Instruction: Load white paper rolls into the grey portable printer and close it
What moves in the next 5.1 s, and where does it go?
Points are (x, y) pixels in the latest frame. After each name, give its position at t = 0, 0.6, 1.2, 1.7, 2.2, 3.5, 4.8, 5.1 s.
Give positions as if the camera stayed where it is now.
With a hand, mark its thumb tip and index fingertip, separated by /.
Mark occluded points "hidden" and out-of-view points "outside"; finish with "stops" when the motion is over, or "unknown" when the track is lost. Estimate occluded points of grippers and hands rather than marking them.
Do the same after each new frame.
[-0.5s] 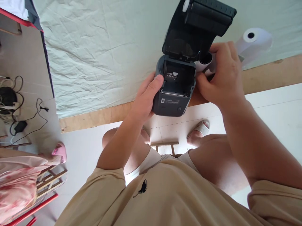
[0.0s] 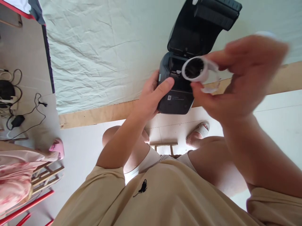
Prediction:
thin white paper roll with wide black core: (198, 74) (179, 88) (180, 101) (180, 100) (179, 99) (269, 32) (211, 63) (211, 63)
thick white paper roll with narrow core: (265, 34) (265, 34) (265, 34) (265, 34) (265, 34) hidden (251, 46) (277, 25)
left hand: (172, 72)/(175, 76) (177, 78)/(174, 72) (181, 91)/(174, 73) (174, 77)/(173, 70) (157, 66)/(171, 75) (166, 70)/(173, 68) (167, 69)/(172, 70) (166, 70)/(171, 70)

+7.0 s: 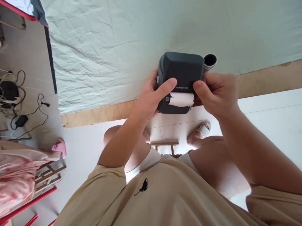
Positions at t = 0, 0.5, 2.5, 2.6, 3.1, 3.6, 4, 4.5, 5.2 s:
thin white paper roll with wide black core: (209, 63) (209, 63) (209, 63) (209, 63) (209, 63) (209, 63) (209, 63) (213, 67) (196, 73)
thick white paper roll with narrow core: (182, 99) (182, 99) (182, 86) (182, 89) (219, 66) (254, 44) (241, 53) stops
left hand: (174, 69)/(173, 70) (177, 75)/(176, 71) (159, 68)/(173, 78) (160, 69)/(173, 80) (157, 64)/(174, 79) (155, 67)/(176, 77) (153, 68)/(175, 77) (156, 67)/(177, 75) (176, 60)/(176, 77)
right hand: (192, 84)/(204, 98) (186, 86)/(205, 97) (209, 62)/(203, 54) (199, 70)/(195, 63) unknown

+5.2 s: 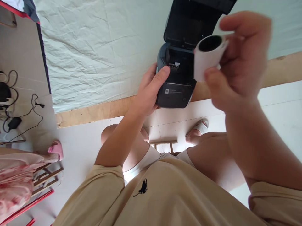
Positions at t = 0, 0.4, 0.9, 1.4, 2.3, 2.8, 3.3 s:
thin white paper roll with wide black core: (193, 66) (182, 70) (178, 78) (179, 80) (178, 95) (178, 93) (176, 93)
left hand: (173, 50)/(173, 70) (173, 57)/(171, 71) (176, 71)/(170, 64) (182, 77)/(171, 62) (178, 65)/(173, 63) (162, 56)/(177, 56) (155, 55)/(166, 71)

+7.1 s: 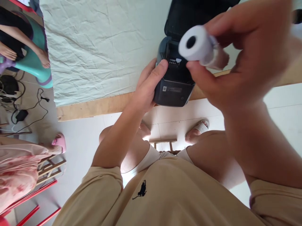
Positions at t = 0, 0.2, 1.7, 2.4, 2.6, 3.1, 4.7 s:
thick white paper roll with narrow core: hidden (186, 58) (178, 95) (179, 92) (179, 92) (175, 90) (240, 40)
left hand: (166, 46)/(174, 68) (167, 50)/(171, 68) (180, 79)/(173, 64) (171, 59)/(171, 64) (157, 51)/(170, 66) (157, 54)/(164, 66) (156, 56)/(171, 68)

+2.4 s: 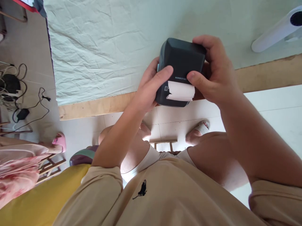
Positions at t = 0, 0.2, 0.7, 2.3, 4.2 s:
thin white paper roll with wide black core: (277, 33) (277, 33) (277, 33) hidden (268, 33)
thick white paper roll with narrow core: (181, 92) (181, 91) (177, 89) (244, 41) (229, 51)
left hand: (173, 59)/(173, 64) (159, 51)/(172, 66) (159, 54)/(166, 66) (159, 56)/(173, 68) (159, 48)/(176, 65)
right hand: (185, 78)/(189, 46) (193, 73)/(194, 42) (187, 81)/(197, 45) (235, 41)/(242, 41) (252, 59)/(272, 16)

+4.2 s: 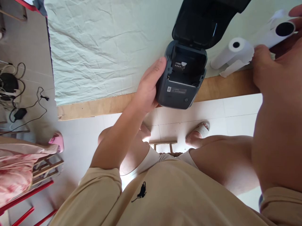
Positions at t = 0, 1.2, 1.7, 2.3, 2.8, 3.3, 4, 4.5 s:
thin white paper roll with wide black core: (273, 35) hidden (187, 74) (184, 81) (182, 95) (183, 94) (185, 85) (185, 94)
left hand: (163, 48)/(180, 65) (176, 61)/(176, 66) (173, 58)/(175, 67) (182, 79)/(179, 62) (176, 70)/(177, 58) (188, 62)/(178, 60) (182, 68)/(175, 59) (179, 72)/(181, 63)

